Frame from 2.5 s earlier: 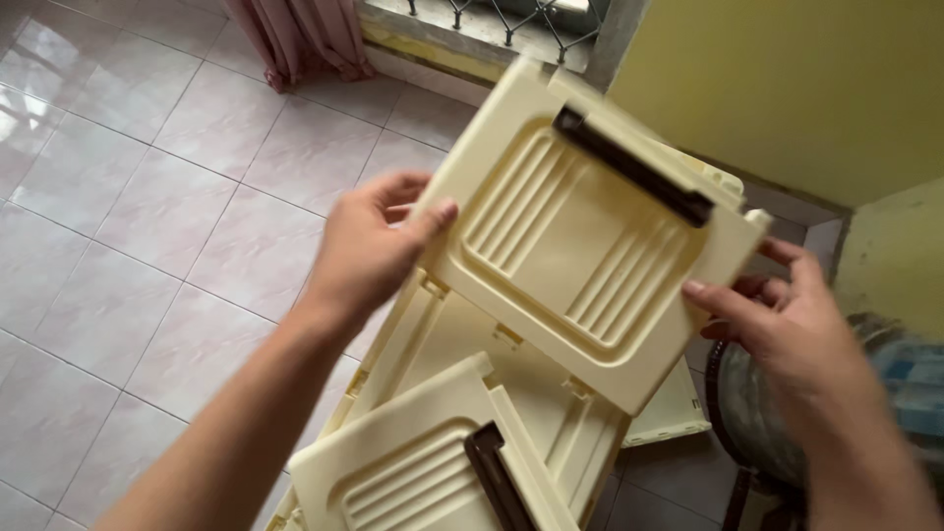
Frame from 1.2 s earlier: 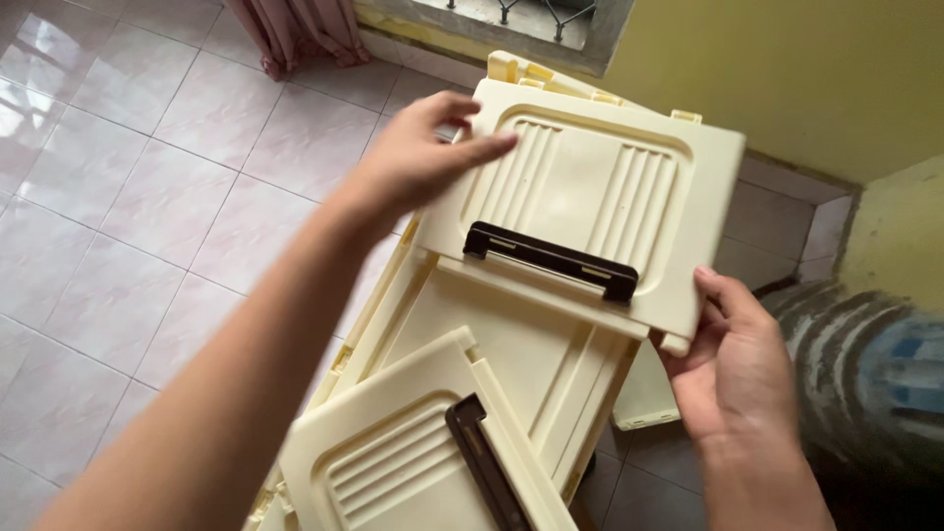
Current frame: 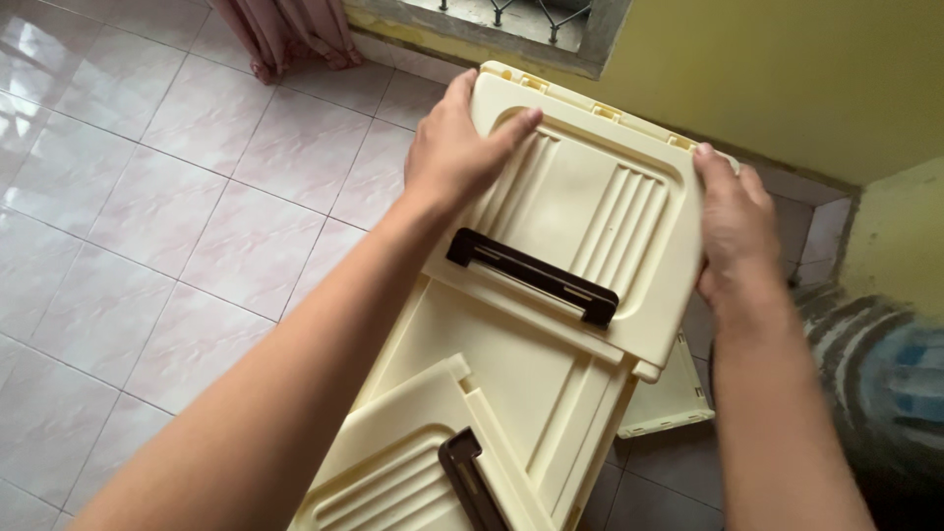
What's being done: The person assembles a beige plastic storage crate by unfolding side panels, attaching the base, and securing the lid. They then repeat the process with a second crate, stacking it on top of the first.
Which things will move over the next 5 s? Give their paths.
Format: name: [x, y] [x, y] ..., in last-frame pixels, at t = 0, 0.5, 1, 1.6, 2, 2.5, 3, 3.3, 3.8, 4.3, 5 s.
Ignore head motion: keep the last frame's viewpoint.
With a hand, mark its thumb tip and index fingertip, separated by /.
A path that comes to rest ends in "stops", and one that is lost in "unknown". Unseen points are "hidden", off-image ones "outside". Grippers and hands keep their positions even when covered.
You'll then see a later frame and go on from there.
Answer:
beige square side panel with dark handle: [561, 221] [560, 220] [560, 222] [559, 220] [560, 216] [560, 215] [559, 215] [559, 212] [568, 190] [659, 194] [659, 194]
beige square side panel with dark handle: [413, 472] [413, 472] [413, 472] [413, 472] [413, 472] [413, 472] [413, 472] [413, 472] [413, 472] [484, 518] [531, 482]
left hand: [533, 121]/[471, 73] [537, 95]/[512, 77] [536, 98]/[509, 80] [579, 120]/[498, 61] [587, 112]/[501, 62] [590, 111]/[506, 60] [591, 111]/[505, 59] [594, 110]/[505, 53] [479, 88]/[445, 90] [406, 456]/[365, 381] [359, 454]/[341, 393]
right hand: [703, 149]/[696, 156] [695, 154]/[687, 167] [695, 149]/[689, 157] [694, 147]/[686, 155] [691, 139]/[691, 151] [616, 134]/[694, 146] [622, 128]/[688, 140] [624, 127]/[689, 135] [648, 114]/[713, 122] [678, 314]/[723, 305] [620, 433]/[645, 451]

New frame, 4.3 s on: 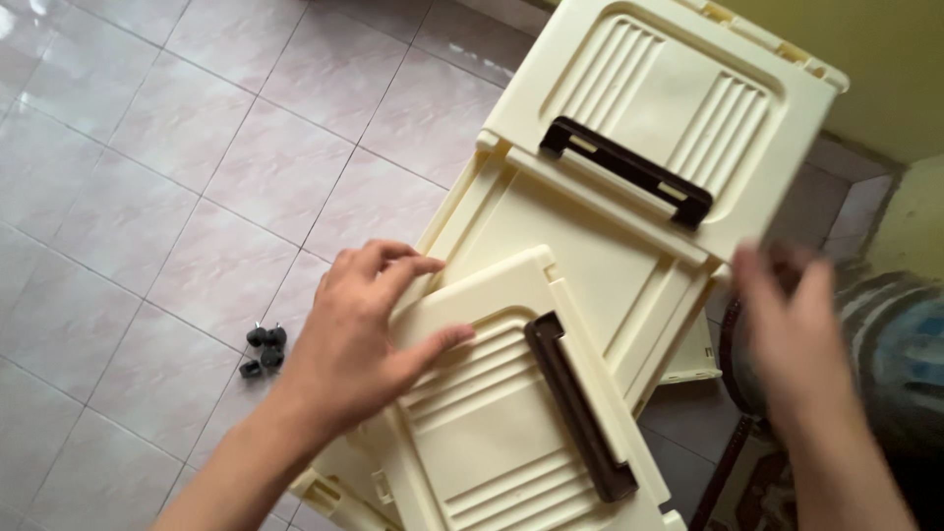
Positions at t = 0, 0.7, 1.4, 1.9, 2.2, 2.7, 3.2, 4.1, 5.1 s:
beige square side panel with dark handle: [509, 428] [546, 408] [532, 335] [517, 293] [523, 301] [537, 289] [548, 287] stops
left hand: [468, 338]/[433, 267] [426, 329]/[407, 278] [383, 312]/[395, 287] [372, 272]/[380, 258] [382, 280]/[386, 261] [395, 332]/[402, 253] [393, 372]/[399, 280] [412, 376]/[405, 270] [418, 339]/[408, 258]
right hand: [746, 251]/[783, 257] [666, 356]/[685, 378] [648, 315]/[689, 282] [612, 405]/[638, 340] [594, 421]/[635, 364] [607, 393]/[655, 355] [626, 388]/[670, 354] [602, 406]/[675, 353] [563, 451]/[637, 363]

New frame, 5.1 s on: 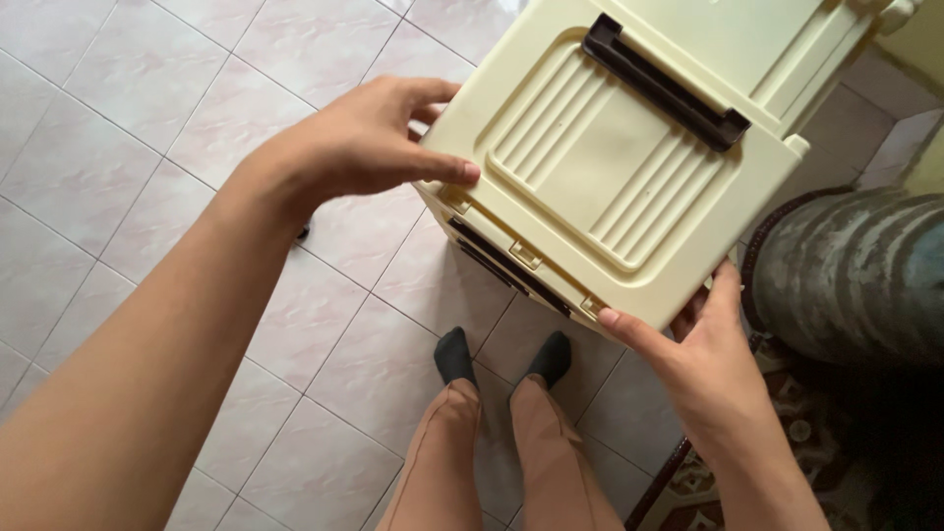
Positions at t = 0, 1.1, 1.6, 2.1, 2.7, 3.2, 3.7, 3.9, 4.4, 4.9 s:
beige square side panel with dark handle: [612, 159] [641, 158] [634, 158] [638, 162] [645, 163] [659, 157] [667, 158] [662, 157] [660, 156] [656, 154]
left hand: [474, 175]/[466, 99] [485, 202]/[474, 114] [488, 204]/[484, 110] [492, 205]/[479, 108] [531, 256]/[467, 107] [537, 259]/[470, 82] [517, 267]/[472, 110] [523, 263]/[462, 94] [536, 275]/[472, 97] [535, 274]/[467, 88]
right hand: [612, 310]/[696, 243] [629, 310]/[713, 255] [586, 270]/[724, 263] [567, 267]/[753, 264] [569, 266]/[751, 261] [568, 266]/[762, 263] [566, 269]/[764, 260] [550, 281]/[767, 245] [548, 280]/[759, 233] [545, 273]/[749, 230]

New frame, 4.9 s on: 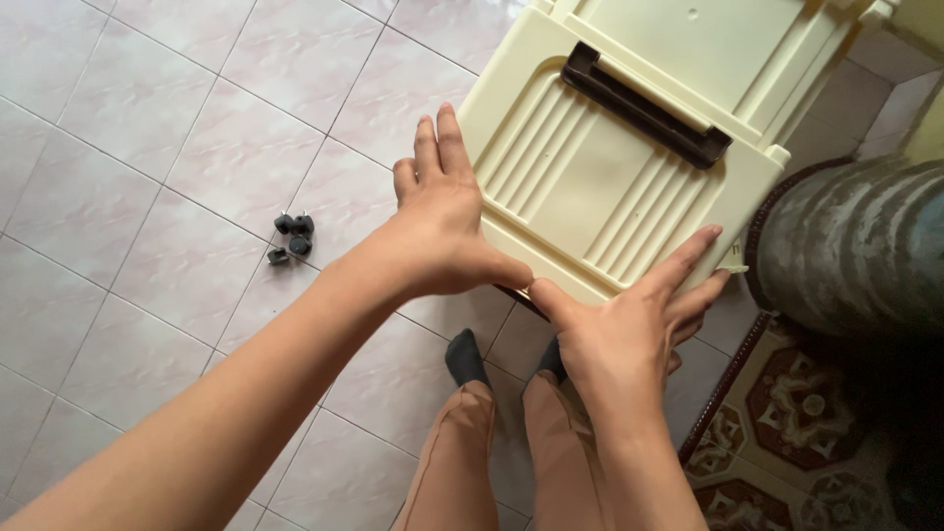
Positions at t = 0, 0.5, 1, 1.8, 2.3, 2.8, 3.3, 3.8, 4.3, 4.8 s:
beige square side panel with dark handle: [862, 6] [862, 6] [862, 6] [862, 6] [862, 6] [862, 6] outside outside outside outside
beige square side panel with dark handle: [605, 170] [613, 167] [451, 333] outside outside stops
long beige ribbed back panel: [701, 30] [701, 30] [701, 30] [566, 123] outside outside outside outside outside outside
left hand: [520, 288]/[437, 115] [499, 176]/[438, 107] [204, 111]/[279, 94] [292, 203]/[334, 177] [526, 271]/[471, 163] [321, 189]/[351, 105] outside outside outside outside
right hand: [529, 286]/[724, 227] [658, 262]/[776, 244] [719, 349]/[707, 323] [651, 224]/[638, 233] [590, 235]/[590, 215] [678, 59]/[662, 57] outside outside outside outside

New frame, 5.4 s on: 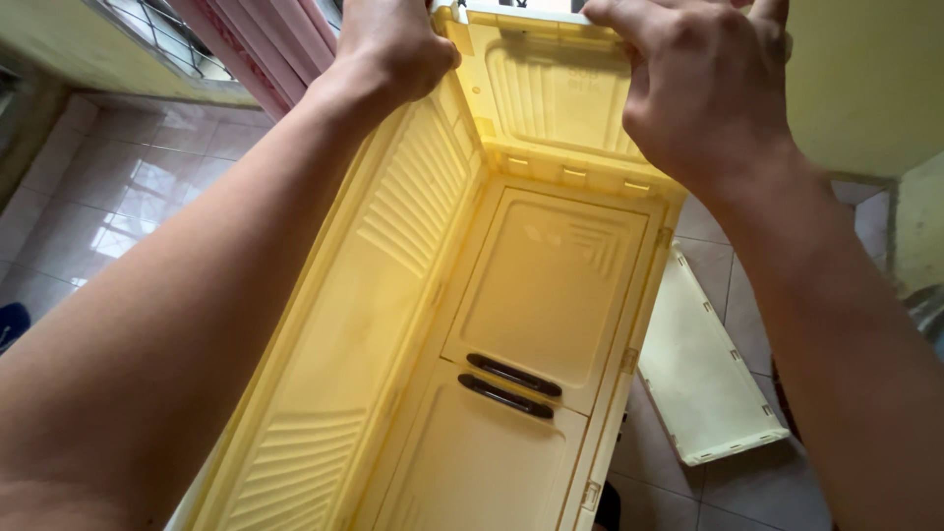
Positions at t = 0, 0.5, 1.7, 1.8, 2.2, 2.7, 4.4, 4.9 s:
beige square side panel with dark handle: [575, 91] [581, 85] [608, 94] [608, 94] [608, 94] [608, 94] hidden hidden
long beige ribbed back panel: [354, 324] [351, 327] [365, 294] [361, 297] [366, 308] [357, 338] [332, 462] [341, 447]
left hand: [462, 44]/[442, 4] [461, 51]/[445, 21] [463, 82]/[456, 68] [465, 81]/[458, 68] [454, 75]/[446, 68] [335, 164]/[325, 162] [255, 498]/[245, 502] [258, 521]/[243, 523]
right hand: [652, 44]/[600, 10] [588, 83]/[588, 79] [481, 191]/[491, 135] [480, 195]/[491, 136] [486, 205]/[489, 145] [483, 233]/[486, 215] unknown

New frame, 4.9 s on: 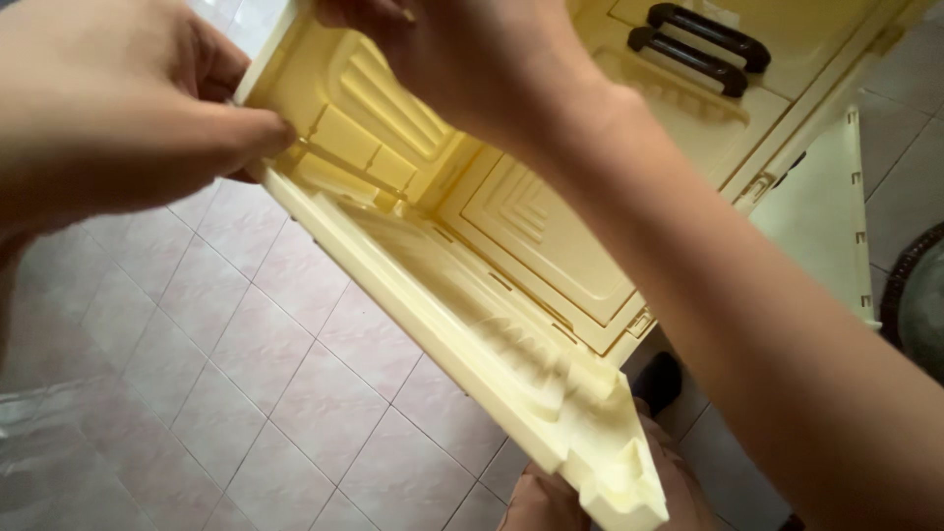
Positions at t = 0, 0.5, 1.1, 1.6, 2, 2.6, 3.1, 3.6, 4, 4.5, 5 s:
beige square side panel with dark handle: [465, 332] [477, 327] [475, 328] [483, 334] [459, 318] [428, 310] [412, 310] [421, 317] stops
long beige ribbed back panel: [369, 103] [384, 98] [436, 73] [436, 63] [436, 57] [426, 49] [434, 34] outside outside outside outside
beige double-door panel with two dark handles: [693, 59] [693, 59] [693, 59] [693, 59] [693, 59] [693, 59] [693, 59] [717, 28] [708, 22] [777, 74] [922, 105]
left hand: [268, 137]/[257, 147] [281, 131]/[279, 148] outside/[434, 71] [253, 27]/[409, 72] [310, 74]/[404, 103] [283, 66]/[315, 111] [286, 63]/[309, 65] [291, 99]/[213, 55] [315, 56]/[318, 54] [340, 260]/[344, 177] [546, 498]/[548, 345]

